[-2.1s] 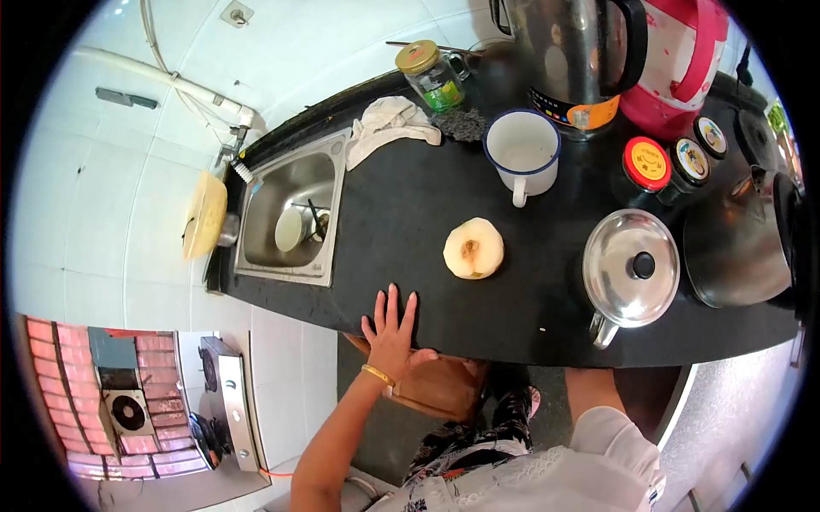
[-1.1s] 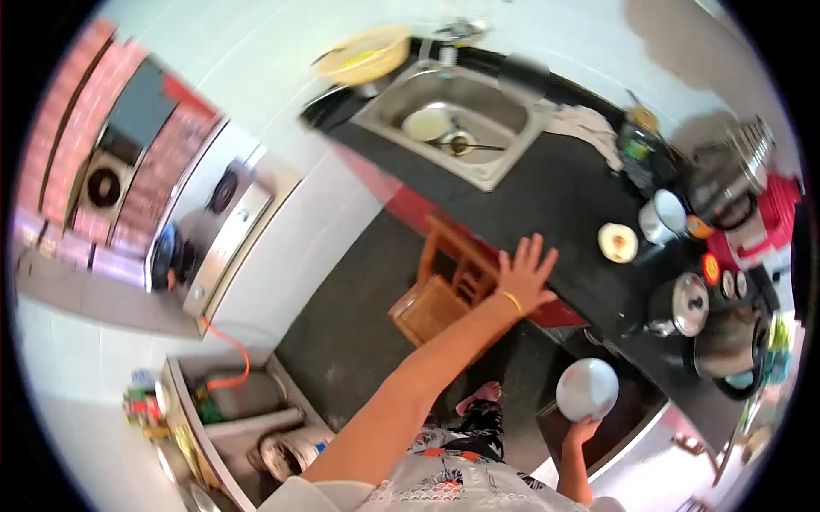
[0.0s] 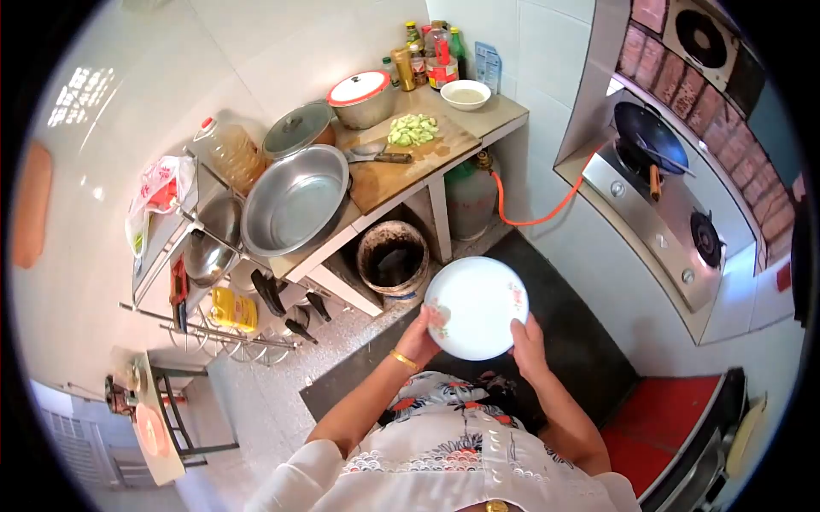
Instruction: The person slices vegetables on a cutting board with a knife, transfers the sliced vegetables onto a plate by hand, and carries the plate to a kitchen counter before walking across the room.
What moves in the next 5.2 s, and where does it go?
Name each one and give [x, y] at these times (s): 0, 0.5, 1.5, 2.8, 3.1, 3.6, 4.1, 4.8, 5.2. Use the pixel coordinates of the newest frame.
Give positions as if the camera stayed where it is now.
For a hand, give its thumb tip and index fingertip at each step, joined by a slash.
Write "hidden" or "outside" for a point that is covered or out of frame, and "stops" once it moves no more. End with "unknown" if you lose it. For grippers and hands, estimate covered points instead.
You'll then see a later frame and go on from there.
white plate with floral pattern: [475, 307] [462, 263] [395, 189] [406, 153] [407, 160] [408, 154] [414, 152] [408, 161] [411, 162]
sliced green vegetables: [413, 129] [413, 129] [397, 126] [403, 104] [402, 117] [404, 121] [404, 109] [404, 109] [399, 118]
left hand: [423, 305]/[446, 302] [423, 277]/[435, 276] [378, 201]/[375, 202] [388, 160]/[392, 165] [387, 171]/[393, 175] [388, 163]/[395, 167] [395, 160]/[400, 163] [393, 171]/[394, 174] [391, 173]/[395, 178]
right hand: [517, 322]/[512, 313] [501, 251]/[495, 255] [407, 145]/[401, 116] [407, 133]/[397, 129] [418, 125]/[415, 112] [421, 120]/[417, 114] [409, 139]/[402, 136] [415, 140]/[410, 138] [409, 135]/[403, 126]

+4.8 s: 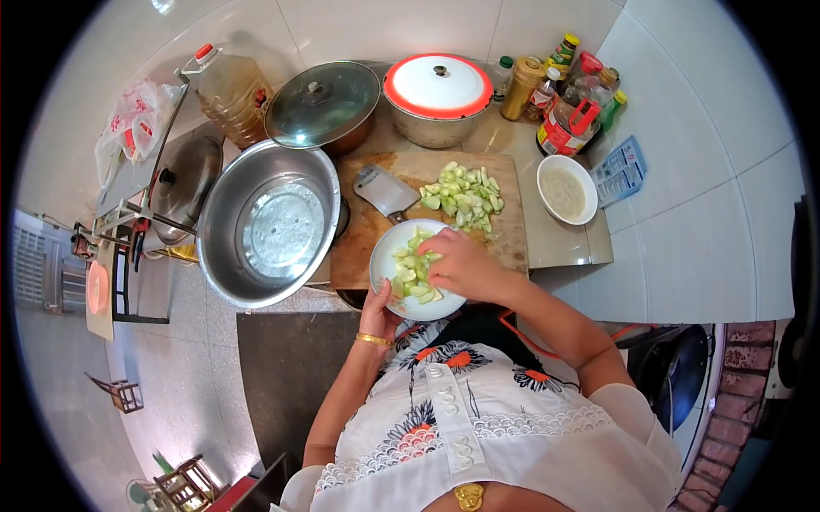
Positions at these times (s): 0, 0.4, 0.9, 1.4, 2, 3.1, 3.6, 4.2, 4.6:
white plate with floral pattern: [419, 270] [421, 273] [425, 268] [427, 270] [418, 271] [417, 274] [411, 284] [362, 319] [364, 321]
left hand: [386, 281]/[393, 269] [382, 283]/[391, 275] [388, 277]/[396, 268] [390, 280]/[396, 270] [382, 284]/[388, 272] [383, 286]/[383, 273] [375, 297]/[377, 282] [333, 339]/[335, 323] [336, 335]/[339, 318]
right hand: [435, 278]/[431, 268] [452, 219]/[455, 198] [465, 206]/[466, 197] [462, 200]/[462, 190] [463, 214]/[461, 210] [461, 222]/[457, 214] [435, 184]/[439, 177] [280, 232]/[287, 228] [284, 215]/[286, 210]

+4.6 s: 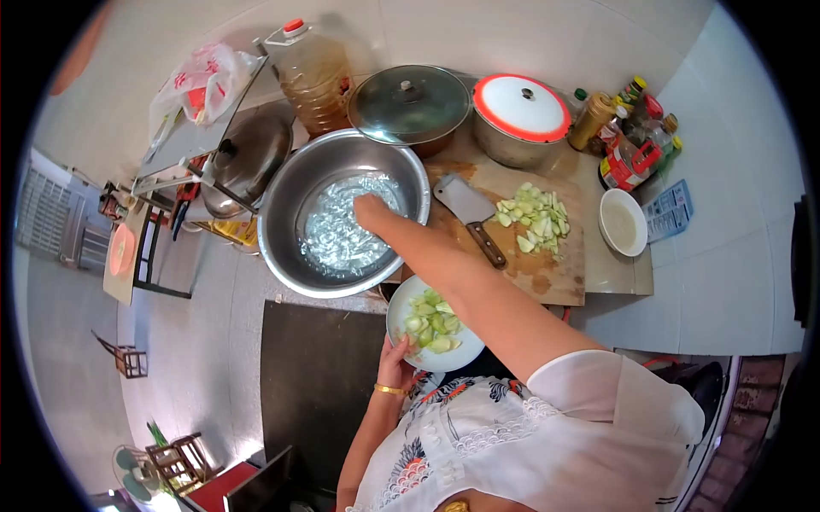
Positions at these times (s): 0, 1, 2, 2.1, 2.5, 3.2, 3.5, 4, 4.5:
white plate with floral pattern: [434, 325] [483, 296] [511, 271] [503, 277] [485, 289] [508, 276] [493, 284] [492, 279] [496, 272]
left hand: [405, 335]/[406, 319] [450, 306]/[451, 292] [482, 276]/[482, 265] [472, 284]/[473, 271] [453, 299]/[455, 286] [480, 282]/[477, 268] [463, 293]/[460, 278] [462, 291]/[459, 275] [465, 281]/[470, 273]
right hand: [356, 207]/[358, 203] [545, 234]/[564, 214] [545, 246]/[538, 233] [553, 235]/[553, 219] [526, 250]/[536, 225] [530, 270]/[521, 255] [513, 218]/[514, 196] [524, 215]/[526, 202] [549, 223]/[551, 206]

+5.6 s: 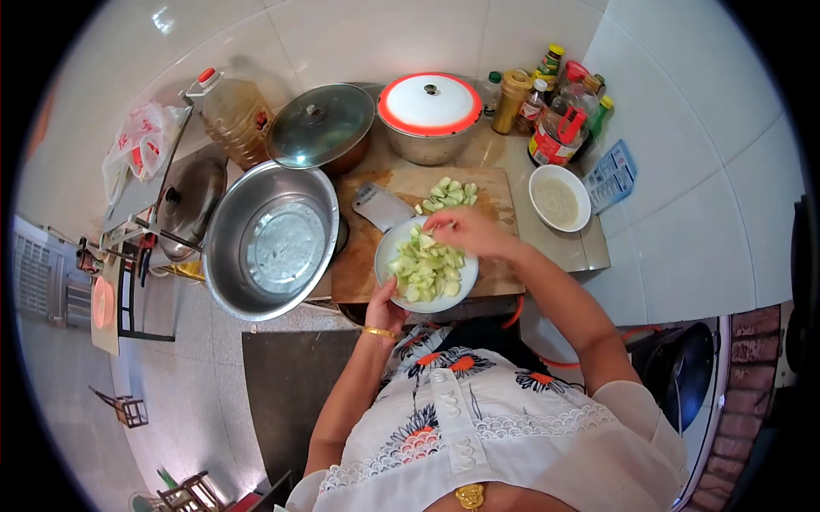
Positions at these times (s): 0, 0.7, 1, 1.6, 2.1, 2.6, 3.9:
white plate with floral pattern: [427, 265] [413, 275] [423, 261] [407, 284] [404, 284] [417, 273] [422, 265]
sliced green vegetables: [427, 265] [415, 273] [423, 260] [407, 283] [404, 282] [418, 271] [423, 264]
left hand: [393, 277]/[397, 266] [382, 291]/[385, 280] [390, 274]/[396, 265] [374, 299]/[379, 288] [369, 300]/[379, 291] [384, 285]/[388, 275] [384, 275]/[397, 268]
right hand: [438, 241]/[429, 232] [446, 201]/[447, 192] [441, 211]/[438, 203] [424, 212]/[418, 204] [458, 210]/[460, 185] [460, 206]/[460, 193] [443, 218]/[447, 215]

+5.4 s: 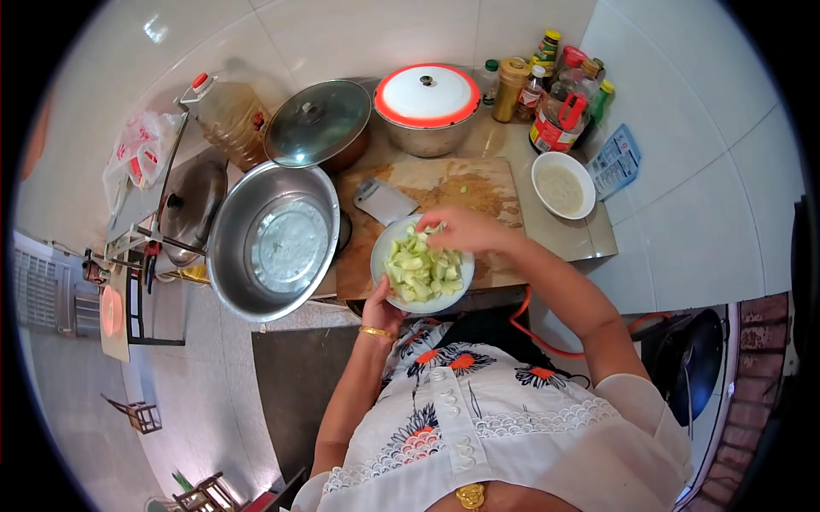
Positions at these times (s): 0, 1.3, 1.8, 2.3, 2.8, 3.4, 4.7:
white plate with floral pattern: [422, 265] [412, 275] [425, 260] [402, 279] [410, 271] [405, 278] [386, 292]
sliced green vegetables: [423, 266] [413, 273] [423, 262] [403, 276] [410, 270] [406, 276] [385, 291]
left hand: [384, 276]/[397, 268] [372, 288]/[385, 278] [387, 269]/[402, 261] [365, 294]/[378, 284] [368, 283]/[386, 277] [364, 290]/[383, 283] [346, 309]/[364, 299]
right hand: [435, 239]/[423, 229] [460, 222]/[461, 208] [432, 243]/[423, 230] [447, 230]/[443, 207] [435, 222]/[434, 215] [481, 229]/[479, 227] [465, 233]/[455, 219]

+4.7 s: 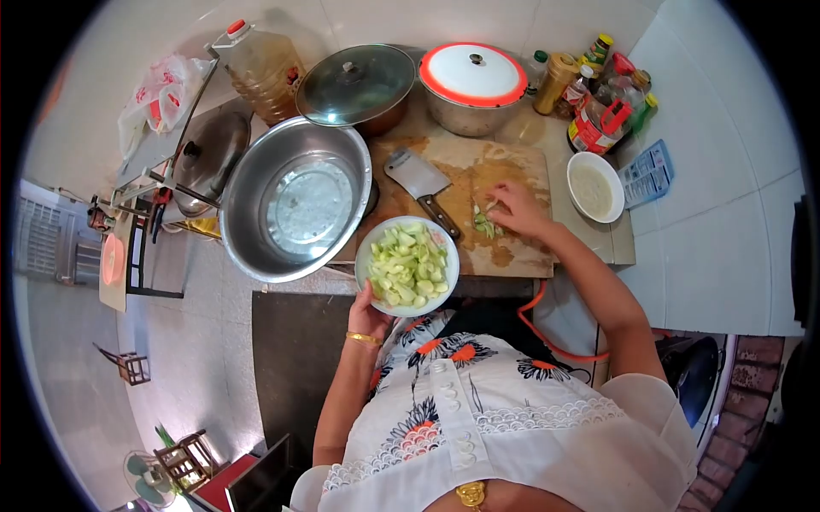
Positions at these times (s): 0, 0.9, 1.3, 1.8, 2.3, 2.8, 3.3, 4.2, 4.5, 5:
white plate with floral pattern: [407, 266] [442, 252] [429, 259] [434, 256] [419, 265] [421, 263] [423, 262] [418, 266] [426, 265] [425, 264]
sliced green vegetables: [407, 265] [442, 251] [431, 257] [433, 256] [419, 264] [421, 262] [423, 261] [418, 265] [426, 264] [425, 263]
left hand: [365, 279]/[383, 271] [398, 258]/[414, 252] [390, 267]/[403, 259] [393, 263]/[406, 254] [377, 275]/[394, 268] unknown
right hand: [496, 218]/[488, 202] [475, 226]/[468, 220] [489, 226]/[488, 209] [459, 236]/[454, 232] [474, 221]/[477, 215] [479, 224]/[477, 221] [502, 207]/[505, 204] [503, 223]/[504, 218] [500, 226]/[501, 222] [492, 214]/[491, 209]

